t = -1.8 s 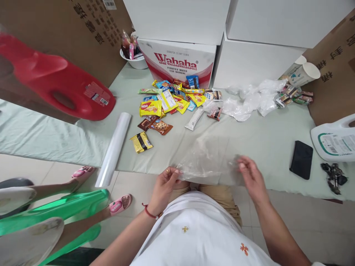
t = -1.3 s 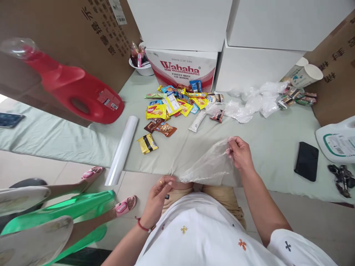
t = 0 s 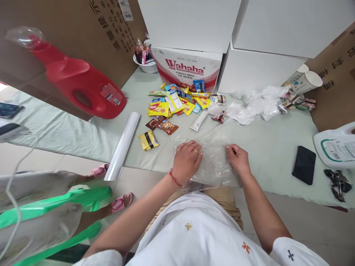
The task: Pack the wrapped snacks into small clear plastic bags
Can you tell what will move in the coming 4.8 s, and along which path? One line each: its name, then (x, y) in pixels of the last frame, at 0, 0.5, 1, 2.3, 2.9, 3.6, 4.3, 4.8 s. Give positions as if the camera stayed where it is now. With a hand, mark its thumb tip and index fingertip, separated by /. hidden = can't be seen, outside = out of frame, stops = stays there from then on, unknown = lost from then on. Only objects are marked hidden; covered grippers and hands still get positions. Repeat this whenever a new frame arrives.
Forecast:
clear plastic bag: (211, 163) (214, 158) (205, 154) (204, 158) (204, 158) (201, 158) (203, 164) (206, 163)
brown cookie snack packet: (219, 117) (219, 117) (217, 115) (208, 153) (208, 153) (208, 153) (206, 156) (209, 156)
brown cookie snack packet: (168, 127) (168, 127) (168, 127) (168, 127) (202, 135) (207, 151) (206, 154) (209, 154)
left hand: (197, 153)/(200, 148) (198, 154)/(199, 140) (187, 141)/(192, 133) (188, 142)/(191, 131) (188, 141)/(192, 131) (189, 133)/(188, 130) (182, 169)/(189, 168) (203, 162)/(211, 159)
right hand: (227, 147)/(226, 152) (227, 136)/(227, 130) (220, 122)/(221, 118) unknown

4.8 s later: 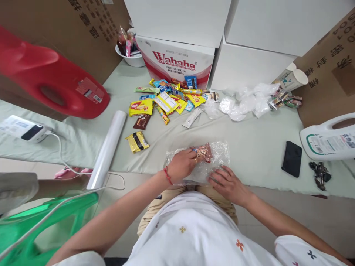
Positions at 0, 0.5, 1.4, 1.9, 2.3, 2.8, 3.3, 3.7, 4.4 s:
clear plastic bag: (201, 163) (203, 163) (199, 150) (202, 151) (200, 153) (190, 151) (190, 148) (192, 149) (195, 146)
brown cookie snack packet: (203, 154) (203, 153) (198, 150) (203, 152) (203, 152) (191, 150) (192, 147) (193, 149) (195, 146)
brown cookie snack packet: (203, 153) (203, 151) (198, 150) (203, 152) (203, 151) (191, 150) (192, 147) (193, 149) (195, 146)
left hand: (197, 161)/(205, 158) (197, 159)/(207, 160) (181, 150)/(186, 142) (202, 157)/(208, 148) (202, 157)/(208, 148) (188, 156)/(189, 136) (179, 157)/(178, 157) (194, 144)/(192, 135) (196, 154)/(197, 142)
right hand: (216, 185)/(207, 182) (213, 148)/(209, 151) (206, 145)/(206, 148) (218, 144)/(218, 139) (216, 150)/(218, 148) (194, 146)/(195, 149) (192, 161)/(183, 153) (197, 161)/(190, 149) (201, 158)/(194, 145)

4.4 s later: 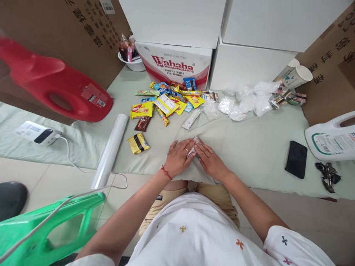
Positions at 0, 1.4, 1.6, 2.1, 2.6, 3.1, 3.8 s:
clear plastic bag: (194, 147) (287, 118) (287, 115) (286, 105) (284, 93) stops
brown cookie snack packet: (194, 147) (287, 116) hidden hidden hidden hidden hidden
brown cookie snack packet: (194, 147) (287, 116) hidden hidden hidden hidden hidden
clear plastic bag: (226, 105) (226, 105) (226, 105) (226, 105) (227, 106) (206, 163) (196, 166)
left hand: (194, 154)/(195, 142) (188, 152)/(188, 154) (187, 155)/(188, 156) (188, 157)/(192, 156) (187, 159)/(192, 159) (202, 158)/(203, 156) (177, 168)/(178, 171)
right hand: (200, 158)/(192, 146) (287, 114)/(285, 115) unknown

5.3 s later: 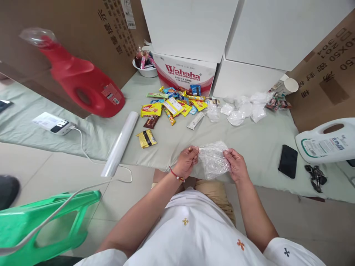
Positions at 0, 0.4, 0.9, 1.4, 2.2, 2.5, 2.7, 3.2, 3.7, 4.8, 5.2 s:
clear plastic bag: (213, 159) (206, 157) (194, 146) (195, 155) (208, 144) (210, 142) (210, 144) (195, 145) (203, 152) (186, 148) (186, 148)
white stick snack packet: (196, 120) (196, 120) (196, 120) (196, 120) (196, 120) (196, 120) (196, 120) (196, 120) (196, 120) (198, 116) (199, 150)
left hand: (202, 148)/(197, 153) (199, 149)/(198, 153) (176, 143)/(175, 148) (191, 150)/(190, 149) (187, 144)/(183, 147) (182, 145)/(177, 149) (185, 146)/(181, 149) (180, 147)/(176, 150) (184, 161)/(188, 156) (187, 149)/(188, 139) (182, 147)/(185, 138)
right hand: (224, 152)/(223, 154) (213, 151)/(213, 152) (233, 154)/(235, 154) (203, 148)/(201, 148) (233, 149)/(233, 148) (239, 153)/(238, 154) (235, 150)/(237, 132) (212, 146)/(210, 147) (215, 174)/(209, 178) (198, 124)/(201, 117) (177, 128)/(181, 125)

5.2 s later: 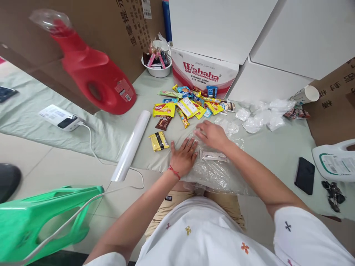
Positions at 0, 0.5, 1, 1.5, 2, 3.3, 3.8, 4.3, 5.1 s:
clear plastic bag: (216, 167) (216, 167) (229, 168) (244, 174) (238, 183) (235, 163) (238, 159) (225, 162) (233, 162)
white stick snack packet: (214, 157) (214, 157) (214, 157) (215, 159) (214, 161) (218, 161) (220, 161) (215, 161) (214, 158)
yellow stick snack packet: (183, 118) (204, 130) (212, 152) (214, 152) (211, 154) (216, 154) (216, 155) (211, 154) (210, 153)
left hand: (197, 153)/(199, 143) (196, 152)/(199, 142) (198, 139)/(200, 130) (203, 153)/(205, 154) (201, 172)/(204, 171) (211, 165)/(217, 156) (209, 165)/(215, 157) (210, 165)/(215, 157) (205, 152)/(200, 149)
right hand: (194, 133)/(196, 129) (212, 134)/(208, 128) (224, 142)/(221, 132) (232, 154)/(228, 156) (231, 161)/(228, 161) (222, 148)/(219, 147) (233, 153)/(234, 157) (220, 151)/(220, 153) (211, 172)/(207, 158)

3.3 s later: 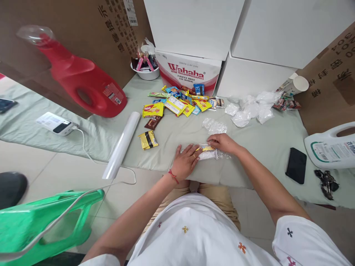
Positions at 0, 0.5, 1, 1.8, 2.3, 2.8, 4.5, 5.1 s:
clear plastic bag: (210, 152) (213, 148) (200, 151) (206, 151) (213, 145) (204, 149) (302, 79) hidden
white stick snack packet: (207, 155) (208, 156) (204, 156) (202, 153) (205, 148) (199, 151) (302, 80) hidden
yellow stick snack packet: (206, 149) (206, 150) (201, 150) (199, 148) (204, 144) (199, 146) (302, 79) hidden
clear plastic bag: (215, 126) (215, 126) (215, 126) (215, 126) (215, 126) (215, 126) (215, 126) (207, 139)
left hand: (199, 159)/(205, 151) (197, 160)/(204, 151) (199, 159)/(204, 152) (192, 147)/(188, 144) (196, 149)/(198, 142) (185, 147)/(191, 145) (189, 170)/(190, 160) (200, 159)/(201, 159)
right hand: (210, 142)/(208, 142) (220, 147)/(223, 150) (208, 145)/(208, 147) (199, 166)/(195, 153) (201, 172)/(199, 156) (198, 157)/(194, 151) (298, 80)/(292, 83) (210, 146)/(209, 146)

